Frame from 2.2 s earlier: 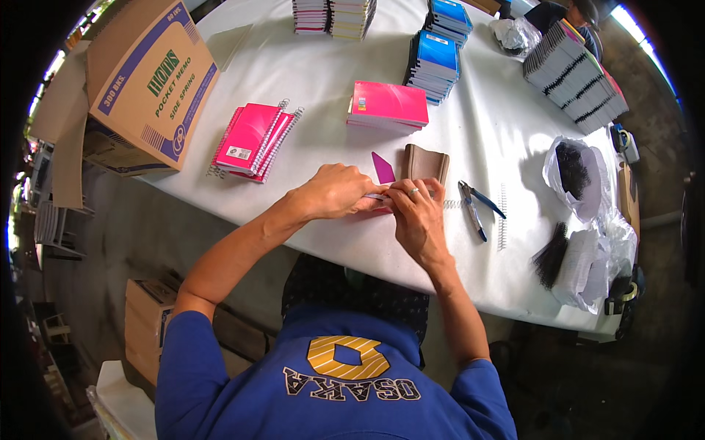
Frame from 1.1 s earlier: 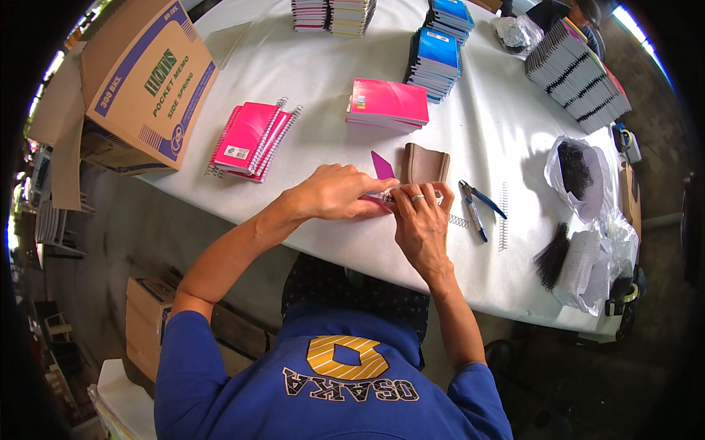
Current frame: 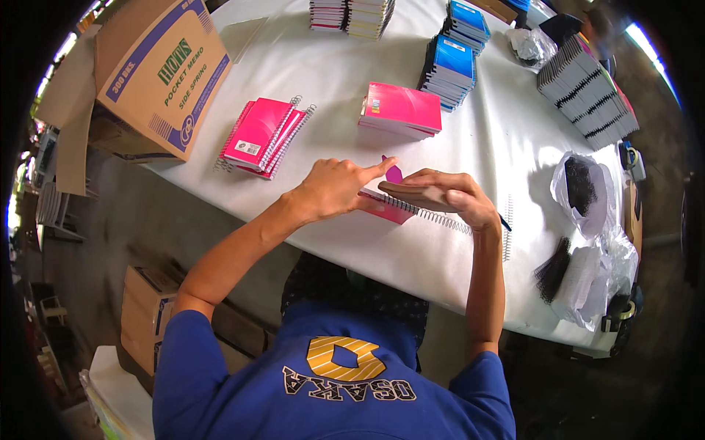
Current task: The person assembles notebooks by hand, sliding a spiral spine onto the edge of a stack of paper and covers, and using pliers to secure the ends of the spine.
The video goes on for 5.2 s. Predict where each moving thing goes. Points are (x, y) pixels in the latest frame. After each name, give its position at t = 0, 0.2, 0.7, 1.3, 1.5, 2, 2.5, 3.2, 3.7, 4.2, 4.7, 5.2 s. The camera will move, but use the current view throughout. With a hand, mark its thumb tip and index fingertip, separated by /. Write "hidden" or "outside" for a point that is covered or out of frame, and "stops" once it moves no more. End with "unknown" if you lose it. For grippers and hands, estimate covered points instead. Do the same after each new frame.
brown rubber pad: (419, 196) (414, 193) (392, 187) (406, 172) stops
blue-handled pliers: (501, 220) (501, 220) (501, 220) (501, 220) (478, 202) (407, 240) (389, 242) (469, 204) stops
pink notebook: (382, 206) (381, 203) (377, 206) (380, 206) (356, 170) (379, 185) (374, 182) (241, 100) (257, 135) (265, 137) stops
pink notebook: (403, 107) (403, 107) (403, 107) (403, 107) (403, 107) (403, 107) (403, 107) (403, 107) (403, 107) (421, 107) (373, 203) (370, 198)
wire spiral coil: (427, 216) (420, 211) (395, 209) (391, 205) (365, 162) (387, 189) (379, 185) (282, 149) (240, 135) stops
wire spiral coil: (508, 229) (508, 229) (508, 229) (508, 229) (508, 229) (508, 229) (508, 229) (508, 229) (508, 229) (508, 229) (508, 229) (517, 207)
left hand: (381, 211)/(392, 158) (371, 208)/(385, 151) (371, 201)/(362, 137) (367, 200)/(372, 157) (360, 183)/(366, 147) (380, 207)/(381, 168) (374, 201)/(377, 163) (201, 84)/(238, 61) (264, 121)/(271, 105) (297, 102)/(289, 60) (364, 193)/(331, 135) (400, 212)/(415, 182)
right hand: (421, 199)/(400, 186) (428, 196)/(401, 185) (412, 186)/(391, 178) (409, 186)/(410, 166) (464, 211)/(475, 190) (397, 252)/(406, 222) (394, 234)/(386, 230) (285, 117)/(272, 93) (308, 147)/(313, 122) (438, 103)/(454, 111) (398, 210)/(405, 207) (498, 201)/(510, 194)

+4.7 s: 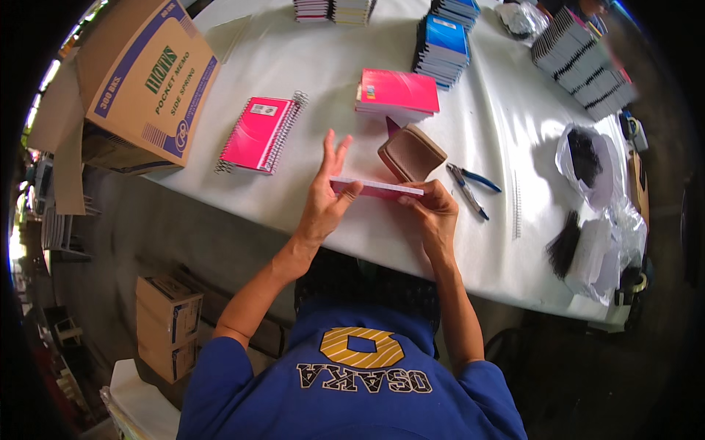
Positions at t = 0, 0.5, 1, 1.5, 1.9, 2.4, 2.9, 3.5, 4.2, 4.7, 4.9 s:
brown rubber pad: (412, 154) (412, 154) (412, 154) (412, 154) (412, 154) (408, 156) (392, 160) (425, 188) (421, 180) (433, 175) (427, 173)
pink notebook: (377, 189) (373, 184) (376, 188) (372, 188) (373, 188) (372, 196) (366, 207) (379, 194) (383, 191) (388, 187) (390, 188)
wire spiral coil: (517, 206) (522, 184) (453, 198) (450, 200) (450, 197) (439, 204) (434, 248) (437, 206) (432, 203) (432, 196) (424, 195)
left hand: (367, 179)/(328, 123) (404, 197)/(417, 165) (409, 201)/(417, 170) (409, 205)/(416, 175) (408, 203)/(428, 170) (399, 221)/(417, 192) (385, 224)/(411, 198) (387, 203)/(402, 146) (385, 196)/(397, 143) (381, 190)/(366, 118) (381, 189)/(366, 120)
right hand: (402, 194)/(410, 191) (502, 179)/(514, 171) (431, 198)/(432, 182) (431, 201)/(421, 189) (433, 199)/(431, 188) (442, 171)/(434, 163) (403, 184)/(404, 160) (443, 194)/(422, 183) (456, 183)/(425, 172) (454, 178)/(427, 176) (454, 174)/(430, 177)

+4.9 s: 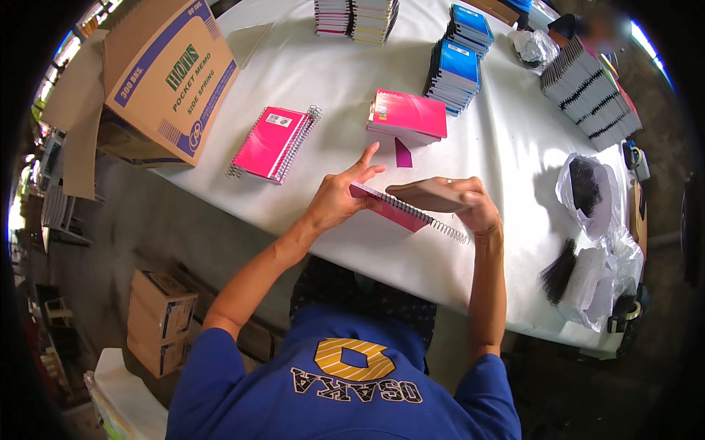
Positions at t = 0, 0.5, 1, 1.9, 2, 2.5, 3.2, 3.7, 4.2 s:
brown rubber pad: (427, 196) (403, 193) (419, 177) (438, 173) stops
blue-handled pliers: (475, 206) (475, 206) (475, 206) (420, 230) (413, 228) (496, 211) (515, 223) stops
pink notebook: (391, 208) (391, 210) (395, 204) (401, 181) (399, 181) (275, 135) (267, 136) stops
pink notebook: (410, 113) (410, 113) (410, 113) (410, 113) (410, 113) (410, 113) (423, 110) (396, 203) (387, 207)
wire spiral coil: (423, 217) (408, 212) (406, 198) (408, 180) (406, 180) (286, 131) (286, 138) stops
left hand: (382, 209)/(374, 141) (378, 201)/(371, 147) (376, 199)/(388, 174) (396, 198)/(402, 169) (395, 199)/(401, 170) (282, 165)/(284, 125) (316, 147)/(306, 99) (401, 202)/(384, 138) (408, 220)/(427, 197)
right hand: (454, 198)/(430, 200) (421, 194)/(408, 196) (430, 191)/(425, 176) (412, 242)/(425, 219) (412, 239)/(417, 228) (499, 215)/(510, 206) (444, 114)/(454, 121) (409, 212)/(414, 206) (570, 245)/(573, 248)

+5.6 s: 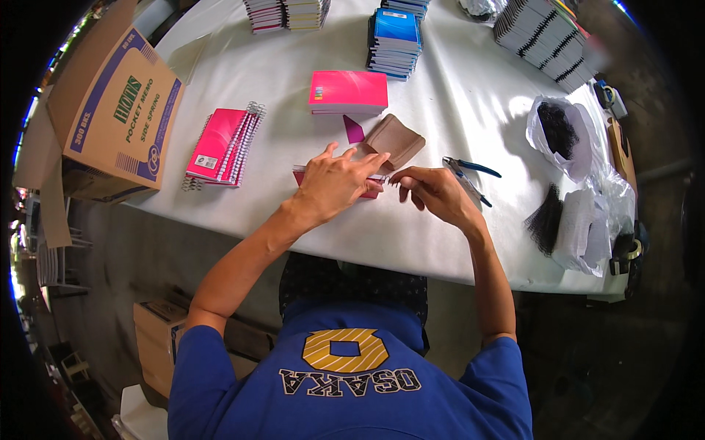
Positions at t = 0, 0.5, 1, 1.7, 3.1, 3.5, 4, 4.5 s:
brown rubber pad: (393, 142) (393, 142) (398, 165) (402, 179) (345, 166) (340, 164) (393, 155) (393, 155)
blue-handled pliers: (467, 176) (467, 176) (467, 176) (467, 176) (467, 176) (467, 176) (472, 172) (366, 207)
pink notebook: (337, 181) (335, 188) (341, 187) (338, 196) (335, 182) (340, 183) (329, 148) (339, 158)
wire spiral coil: (413, 180) (406, 189) (403, 190) (406, 203) (349, 183) (345, 180) (331, 152) (352, 161)
left hand: (369, 186)/(387, 150) (375, 207)/(391, 172) (355, 189)/(364, 136) (361, 203)/(356, 144) (330, 181)/(308, 114) (329, 176)/(305, 117) (326, 172)/(326, 138) (346, 186)/(339, 149)
right hand: (400, 190)/(394, 179) (398, 173)/(401, 170) (421, 174)/(396, 165) (432, 190)/(399, 181) (386, 168)/(362, 159) (365, 168)/(352, 160) (459, 187)/(471, 158) (366, 223)/(367, 191)

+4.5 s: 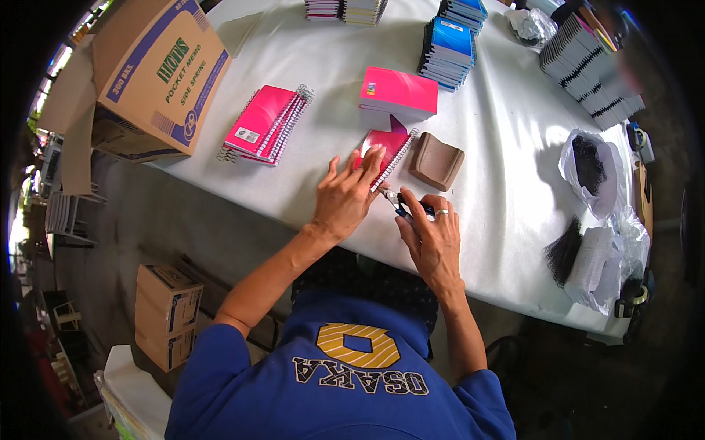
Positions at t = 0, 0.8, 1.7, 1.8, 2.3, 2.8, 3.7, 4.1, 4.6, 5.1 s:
blue-handled pliers: (405, 207) (494, 182) (502, 197) stops
pink notebook: (380, 155) (257, 94) (253, 121) stops
pink notebook: (399, 89) (399, 89) (415, 94) (414, 94) (395, 129) (370, 187) (359, 179) (365, 177) (365, 178) (374, 178)
wire spiral coil: (394, 161) (261, 75) (235, 114) (232, 119) stops
wire spiral coil: hidden hidden hidden hidden hidden hidden (504, 197) (431, 187) (430, 192) (440, 200)
wire spiral coil: hidden hidden hidden hidden hidden hidden (547, 197) (527, 148) stops
left hand: (383, 184)/(383, 146) (235, 111)/(239, 70) (285, 93)/(279, 59) (329, 98)/(323, 58) (372, 122)/(330, 71) (406, 200)/(417, 151) (402, 188)/(408, 155) (402, 191)/(414, 154) (404, 196)/(414, 157) (413, 190)/(431, 165)
right hand: (398, 223)/(405, 192) (478, 180)/(488, 154) (433, 87)/(449, 102) (431, 87)/(445, 99) (435, 129)/(443, 129) (404, 196)/(410, 181) (495, 188)/(485, 173) (416, 185)/(416, 177) (419, 190)/(416, 185) (428, 207)/(430, 184)

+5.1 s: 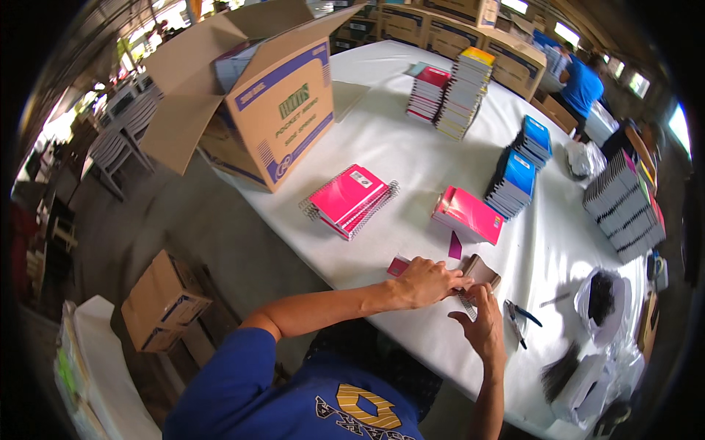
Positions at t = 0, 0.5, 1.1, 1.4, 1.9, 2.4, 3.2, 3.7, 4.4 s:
brown rubber pad: (481, 274) (481, 274) (461, 281) (472, 279) (462, 268) (466, 275) (465, 272) (477, 266) (496, 282)
pink notebook: (422, 276) (414, 269) (426, 280) (434, 274) (436, 270) (437, 274) (447, 282) (448, 283) (436, 280)
wire spiral coil: (470, 308) (465, 305) (459, 314) (468, 306) (470, 285) (465, 288) (461, 286) (458, 279) (442, 276)
left hand: (450, 295)/(471, 278) (448, 299)/(462, 277) (435, 294)/(457, 247) (436, 290)/(455, 245) (429, 269)/(455, 235) (438, 280)/(451, 219) (438, 274)/(445, 221) (437, 271)/(448, 259) (425, 278)/(443, 263)
right hand: (458, 311)/(467, 293) (458, 298)/(458, 297) (468, 292)/(457, 276) (491, 285)/(465, 264) (474, 275)/(459, 259) (466, 278)/(458, 272) (479, 274)/(459, 260) (467, 274)/(474, 258) (442, 279)/(445, 269)

